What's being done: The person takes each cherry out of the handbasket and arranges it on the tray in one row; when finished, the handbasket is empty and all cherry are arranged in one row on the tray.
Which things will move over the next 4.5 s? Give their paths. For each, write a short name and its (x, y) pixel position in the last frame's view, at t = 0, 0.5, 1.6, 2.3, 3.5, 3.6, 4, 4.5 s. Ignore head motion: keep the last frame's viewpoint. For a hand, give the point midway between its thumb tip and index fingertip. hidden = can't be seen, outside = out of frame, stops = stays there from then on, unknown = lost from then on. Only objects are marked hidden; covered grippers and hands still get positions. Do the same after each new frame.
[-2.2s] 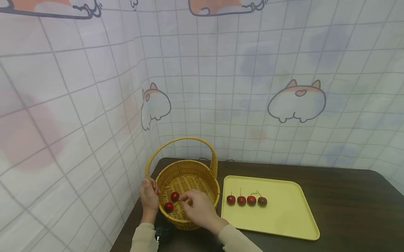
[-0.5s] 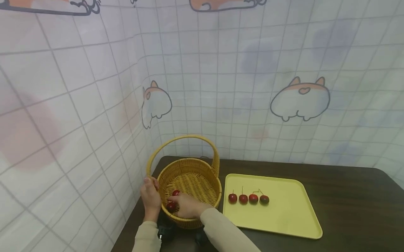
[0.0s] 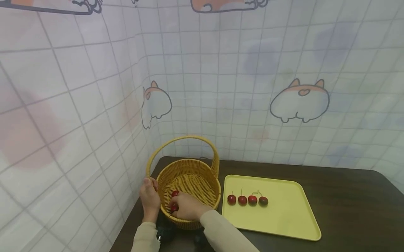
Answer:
red cherry: (174, 207) (182, 207) (230, 197) (263, 194) (276, 203) stops
right hand: (172, 208) (179, 206) (224, 193) (257, 190) (270, 197) stops

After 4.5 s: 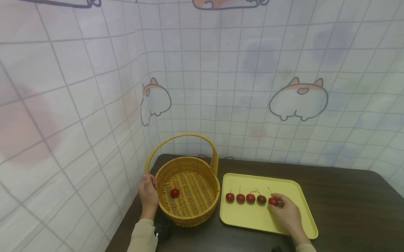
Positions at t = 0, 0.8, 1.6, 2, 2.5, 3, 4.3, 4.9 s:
red cherry: (175, 193) (175, 193) (175, 193) (175, 193) (175, 193) (175, 193) (180, 186) (212, 187)
right hand: (267, 197) (269, 190) (218, 190) (192, 189) (185, 187) (177, 192) (177, 182) (207, 184)

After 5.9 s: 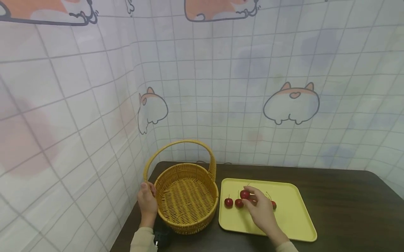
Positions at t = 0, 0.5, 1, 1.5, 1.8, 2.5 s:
red cherry: (245, 195) (274, 191) (284, 196) (285, 202) (283, 204) (283, 205)
right hand: (242, 191) (269, 187) (278, 191) (280, 197) stops

